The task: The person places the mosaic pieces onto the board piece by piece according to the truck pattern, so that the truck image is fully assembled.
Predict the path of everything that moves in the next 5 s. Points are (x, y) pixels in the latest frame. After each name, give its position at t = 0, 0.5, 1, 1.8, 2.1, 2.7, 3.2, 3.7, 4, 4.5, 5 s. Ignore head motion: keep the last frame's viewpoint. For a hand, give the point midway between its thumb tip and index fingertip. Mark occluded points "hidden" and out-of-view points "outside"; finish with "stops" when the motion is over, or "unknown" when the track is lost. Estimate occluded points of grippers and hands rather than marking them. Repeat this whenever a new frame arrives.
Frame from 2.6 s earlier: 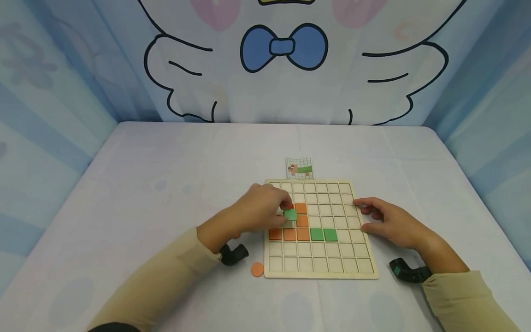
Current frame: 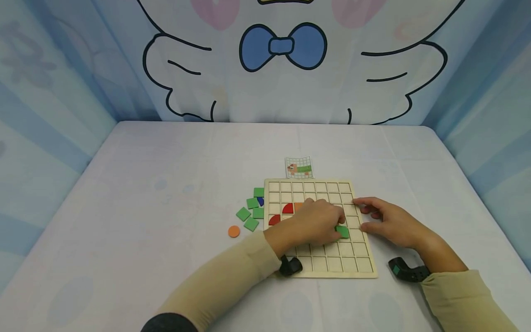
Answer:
left hand: (342, 228) (344, 230) (344, 231) (330, 222) (313, 218) (277, 214) (254, 210) (246, 211) stops

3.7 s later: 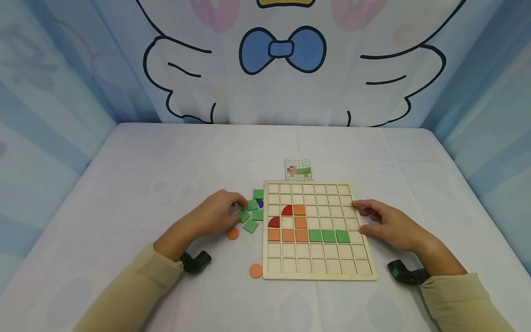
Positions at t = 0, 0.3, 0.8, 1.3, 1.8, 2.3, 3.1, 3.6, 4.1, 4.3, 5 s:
green square tile: (244, 216) (244, 216) (245, 215) (245, 215) (246, 216) (245, 215) (275, 213) (309, 221) (332, 225) (338, 228) (349, 231)
left hand: (246, 212) (245, 213) (245, 213) (245, 213) (244, 214) (244, 214) (275, 213) (308, 218) (330, 223) (336, 224) (348, 226)

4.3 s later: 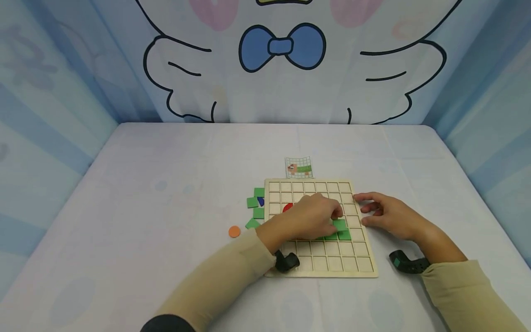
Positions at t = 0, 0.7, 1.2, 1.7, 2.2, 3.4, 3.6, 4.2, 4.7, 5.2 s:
green square tile: (339, 225) (351, 228) (355, 231) stops
left hand: (337, 222) (349, 224) (354, 226) (356, 228) (354, 230) (303, 212) (286, 210) (259, 217) (255, 222) (255, 225)

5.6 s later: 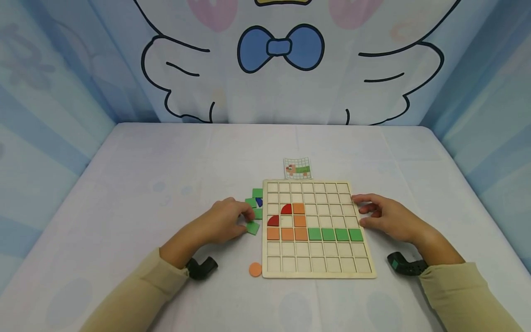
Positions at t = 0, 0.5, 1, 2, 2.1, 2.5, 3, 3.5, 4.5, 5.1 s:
green square tile: (251, 228) (251, 229) (252, 228) (281, 215) (290, 214) (316, 210) (331, 213) (340, 216) (350, 221) (352, 222)
left hand: (252, 226) (252, 228) (251, 228) (281, 215) (288, 212) (313, 207) (328, 209) (338, 213) (347, 218) (352, 218)

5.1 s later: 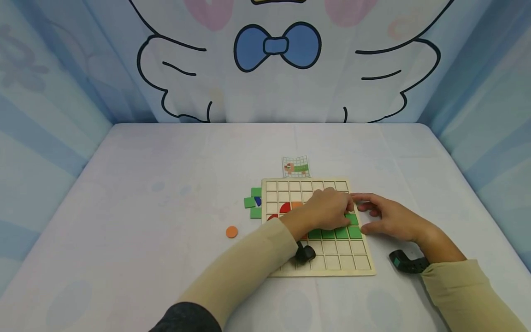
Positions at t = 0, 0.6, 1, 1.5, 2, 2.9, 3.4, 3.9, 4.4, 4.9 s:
left hand: (351, 216) (349, 216) (351, 215) (329, 204) (298, 196) (257, 191) (250, 200) stops

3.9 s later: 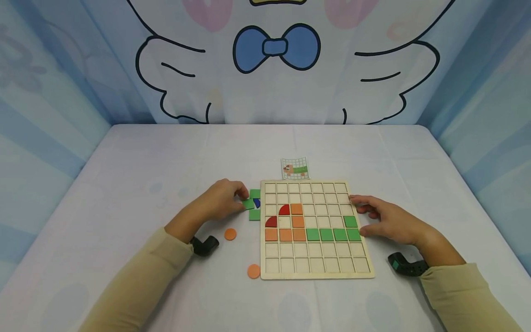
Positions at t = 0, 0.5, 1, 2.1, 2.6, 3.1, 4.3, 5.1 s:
green square tile: (249, 204) (248, 204) (248, 204) (248, 199) (275, 202) (303, 211) (333, 219) (337, 222)
left hand: (248, 204) (247, 204) (247, 205) (247, 199) (275, 201) (302, 209) (333, 216) (336, 217)

